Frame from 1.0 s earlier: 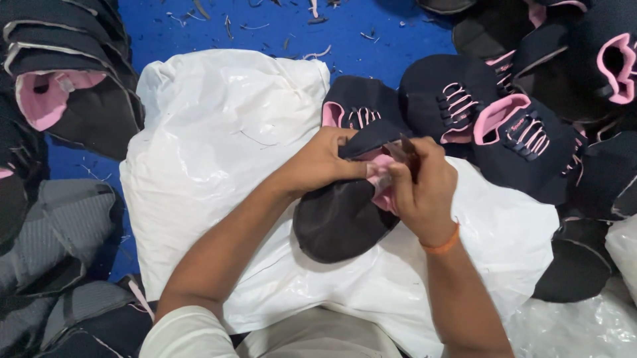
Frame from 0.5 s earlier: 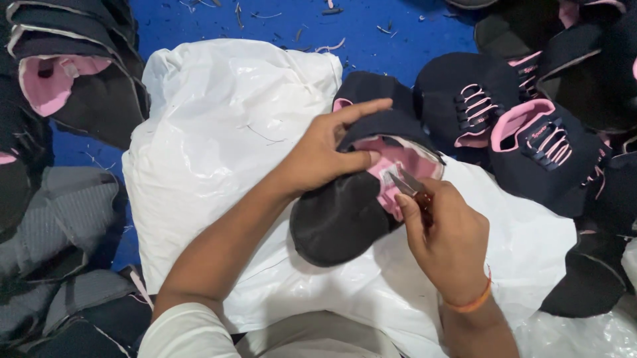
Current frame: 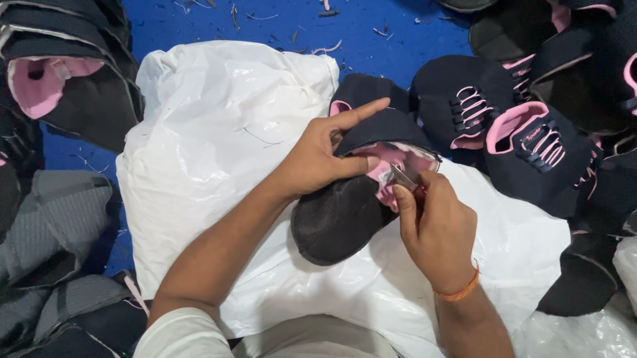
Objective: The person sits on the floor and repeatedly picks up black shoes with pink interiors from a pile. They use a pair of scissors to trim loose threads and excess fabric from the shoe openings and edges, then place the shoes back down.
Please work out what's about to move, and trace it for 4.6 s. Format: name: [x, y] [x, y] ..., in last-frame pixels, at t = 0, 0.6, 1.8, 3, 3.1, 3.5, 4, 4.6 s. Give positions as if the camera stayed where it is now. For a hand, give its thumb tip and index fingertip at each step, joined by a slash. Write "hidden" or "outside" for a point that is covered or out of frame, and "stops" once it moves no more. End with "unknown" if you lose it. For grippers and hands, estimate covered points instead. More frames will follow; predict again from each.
right hand: [398, 187]/[416, 177] [398, 181]/[418, 171] [394, 176]/[414, 168] [390, 181]/[411, 165] [389, 182]/[408, 168] [390, 178]/[408, 160] [397, 176]/[417, 159] [390, 178]/[409, 161]

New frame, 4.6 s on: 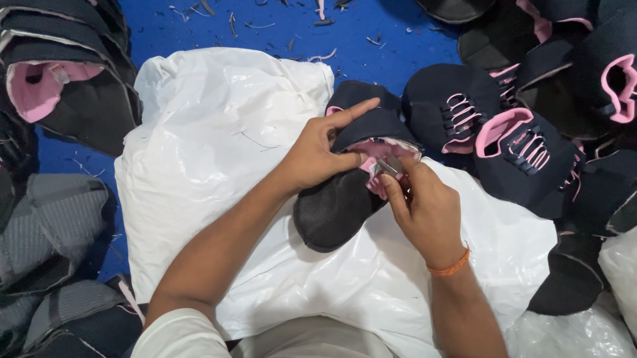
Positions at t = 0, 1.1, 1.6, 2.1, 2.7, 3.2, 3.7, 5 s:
black shoe upper with pink lining: [353, 179] [350, 179] [352, 179] [351, 179] [349, 178] [358, 172] [382, 171] [393, 134]
red-handled thread scissors: [396, 173] [399, 176] [397, 175] [398, 176] [391, 169] [459, 168] [463, 169] [473, 173]
left hand: [360, 159]/[377, 102] [365, 155]/[373, 101] [366, 155]/[374, 99] [367, 154]/[374, 100] [366, 157]/[375, 100] [365, 147]/[371, 91] [370, 144]/[373, 90] [302, 107]/[342, 100]
right hand: [383, 176]/[401, 160] [384, 178]/[402, 167] [383, 179]/[400, 169] [381, 177]/[397, 167] [381, 173]/[391, 169] [411, 164]/[455, 156] [431, 179]/[433, 145] [435, 172]/[443, 141]

